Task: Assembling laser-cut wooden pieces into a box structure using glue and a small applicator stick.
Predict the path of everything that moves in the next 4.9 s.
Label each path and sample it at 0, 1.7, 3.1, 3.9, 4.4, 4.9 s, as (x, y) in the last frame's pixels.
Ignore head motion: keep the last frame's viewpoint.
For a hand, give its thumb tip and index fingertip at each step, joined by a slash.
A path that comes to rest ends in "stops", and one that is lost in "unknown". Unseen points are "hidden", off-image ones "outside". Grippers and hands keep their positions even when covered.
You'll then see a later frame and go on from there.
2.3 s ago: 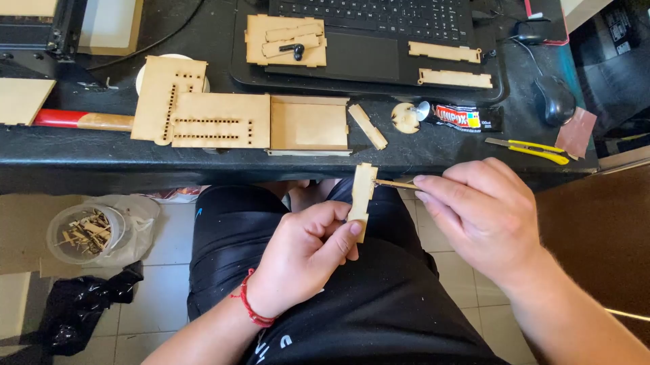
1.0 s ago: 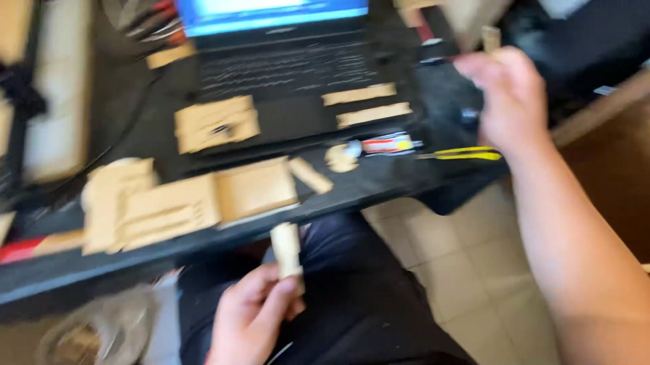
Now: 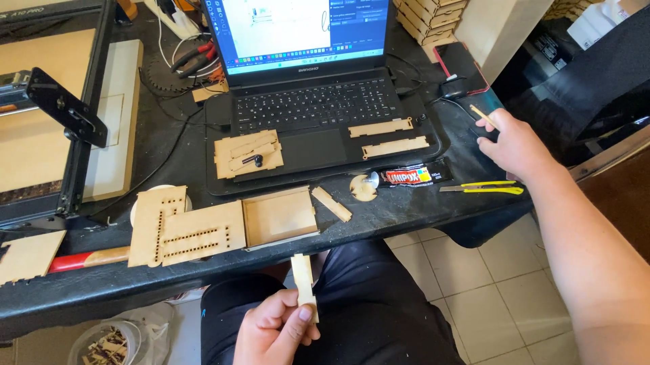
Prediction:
notched wooden side panel: (304, 285) (275, 279) (279, 286) (286, 285) (291, 285) (293, 286)
thin wooden applicator stick: (485, 119) hidden (331, 287) (335, 299) (339, 301) (340, 305)
left hand: (311, 306)/(316, 310) (281, 301)/(284, 313) (282, 308)/(291, 323) (289, 308)/(294, 322) (292, 308)/(293, 326) (296, 308)/(292, 330)
right hand: (480, 141)/(482, 130) (443, 238)/(437, 229) (355, 280)/(335, 271) (355, 289)/(344, 289) (361, 291)/(347, 291) (360, 293)/(346, 294)

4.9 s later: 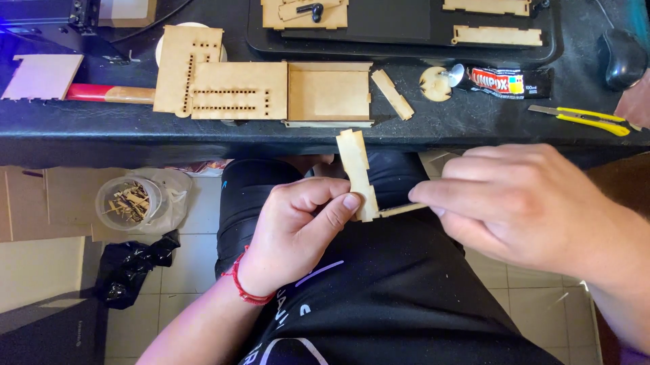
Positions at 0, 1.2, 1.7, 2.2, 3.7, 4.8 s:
notched wooden side panel: (356, 172) (365, 188) (369, 191) (371, 195) (392, 214) (395, 213)
thin wooden applicator stick: (408, 208) (401, 192) (404, 193) (402, 204) (426, 168) (423, 169)
left hand: (357, 198)/(345, 222) (363, 212)/(361, 236) (365, 215)/(362, 238) (369, 217)/(373, 242) (381, 232)/(368, 251) (382, 230)/(366, 247)
right hand: (437, 200)/(419, 197) (427, 184)/(406, 179) (426, 184)/(415, 180) (420, 197)/(410, 188) (462, 141)/(445, 156) (461, 151)/(477, 160)

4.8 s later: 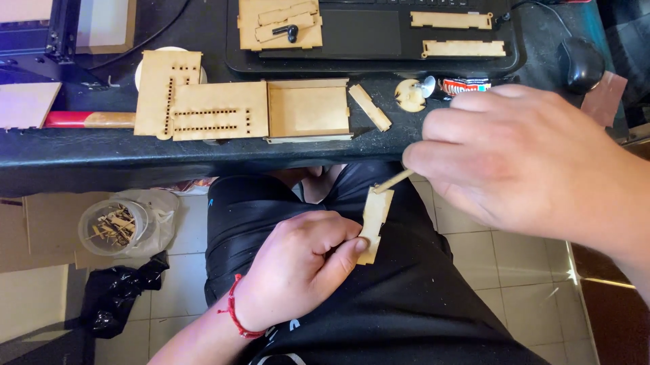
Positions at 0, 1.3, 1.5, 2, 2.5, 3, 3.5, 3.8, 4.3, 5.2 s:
notched wooden side panel: (375, 221) (341, 184) (340, 183) (332, 180) (326, 184) (325, 177) (328, 179) (339, 180) (436, 128) (425, 120)
thin wooden applicator stick: (399, 177) (391, 215) (392, 213) (403, 216) (391, 209) (446, 123) (423, 104) (421, 103) (416, 102) (482, 74)
left hand: (363, 239)/(349, 256) (349, 207)/(355, 222) (349, 206)/(356, 219) (343, 202)/(353, 208) (343, 204)/(349, 210) (339, 195)/(345, 205) (341, 199)/(345, 206) (354, 198)/(355, 204) (418, 144)/(421, 140) (423, 135)/(422, 136)
right hand: (433, 158)/(449, 166) (413, 205)/(406, 208) (413, 204)/(405, 207) (423, 211)/(417, 203) (407, 217)/(403, 212) (462, 143)/(447, 127) (438, 121)/(428, 111) (439, 119)/(428, 110) (443, 123)/(429, 114) (501, 97)/(493, 79)

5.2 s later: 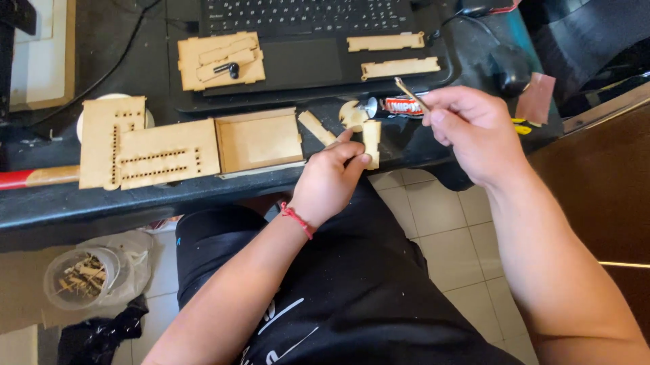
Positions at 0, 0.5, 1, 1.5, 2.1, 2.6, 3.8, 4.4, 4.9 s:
notched wooden side panel: (372, 142) (349, 136) (344, 139) (342, 147) (348, 171) (356, 186) (358, 210) (365, 218) (349, 203)
thin wooden applicator stick: (413, 96) (414, 172) (406, 174) (415, 169) (392, 183) (391, 196) (390, 198) (398, 210) (426, 173)
left hand: (371, 157)/(371, 156) (360, 151)/(370, 160) (356, 152)/(370, 163) (352, 164)/(363, 178) (351, 192)/(347, 221) (352, 207)/(348, 235) (351, 230)/(360, 251) (360, 237)/(365, 261) (348, 224)/(351, 242)
right hand: (433, 115)/(424, 100) (429, 178)/(425, 172) (427, 177)/(416, 177) (433, 172)/(425, 171) (422, 176)/(412, 181) (416, 184)/(409, 189) (414, 192)/(400, 183) (438, 198)/(416, 194) (444, 174)/(425, 179)

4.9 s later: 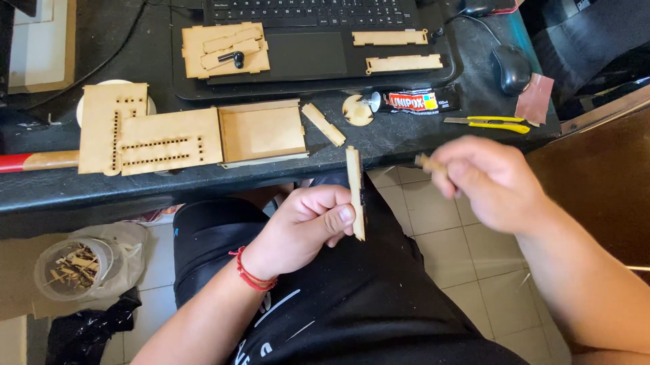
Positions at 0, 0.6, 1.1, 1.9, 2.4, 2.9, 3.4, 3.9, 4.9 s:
notched wooden side panel: (355, 193) (273, 177) (296, 161) (310, 134) (317, 120) (305, 132) (305, 135) (301, 133) (297, 134)
thin wooden applicator stick: (432, 165) (384, 123) (389, 124) hidden hidden (404, 128) stops
left hand: (354, 213)/(356, 232) (280, 199)/(276, 198) (284, 178)/(285, 183) (276, 114)/(279, 130) (278, 166)/(263, 159) (251, 163)/(253, 175) (259, 165)/(261, 175) (259, 165)/(264, 175) (260, 166)/(267, 175)
right hand: (449, 166)/(430, 171) (397, 125)/(392, 124) (403, 117)/(398, 116) (321, 122)/(334, 132) (325, 117)/(327, 134) (310, 128)/(316, 142) (312, 133)/(316, 146) (308, 132)/(312, 143) (305, 129)/(314, 149)

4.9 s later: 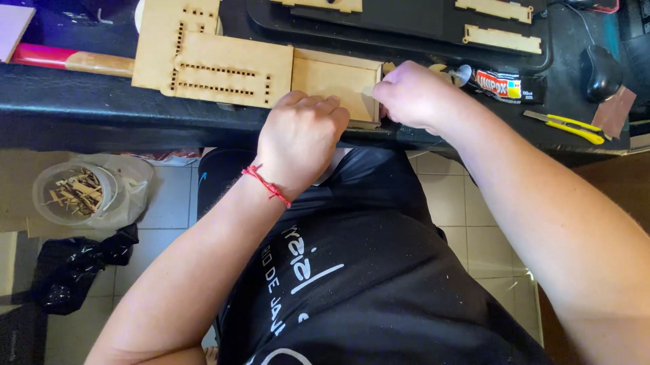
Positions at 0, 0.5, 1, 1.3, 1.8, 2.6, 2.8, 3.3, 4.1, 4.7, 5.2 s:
notched wooden side panel: (378, 94) (377, 94) (381, 88) (385, 90) (385, 93) (391, 91) (403, 93) (411, 76) (439, 80) (530, 151) hidden
wooden box with hinged perforated lid: (300, 79) (301, 80) (304, 79) (304, 76) (308, 78) (338, 81) (363, 86) (369, 81) (372, 110) (505, 160) (470, 167)
left hand: (326, 121)/(331, 133) (327, 119)/(332, 132) (334, 114)/(339, 120) (335, 112)/(340, 120) (335, 112)/(339, 123) (352, 140)/(377, 38) (372, 149)/(397, 17) (384, 150)/(391, 0) (330, 177)/(327, 183) (416, 217)/(411, 149) (403, 180)/(380, 110)
right hand: (383, 90)/(389, 115) (383, 90)/(389, 113) (377, 89)/(376, 110) (394, 106)/(384, 124) (398, 158)/(371, 133) (436, 132)/(421, 107) (426, 73)/(421, 30) (437, 79)/(425, 19) (421, 137)/(455, 63) (524, 217)/(534, 130) (556, 217)/(540, 105)

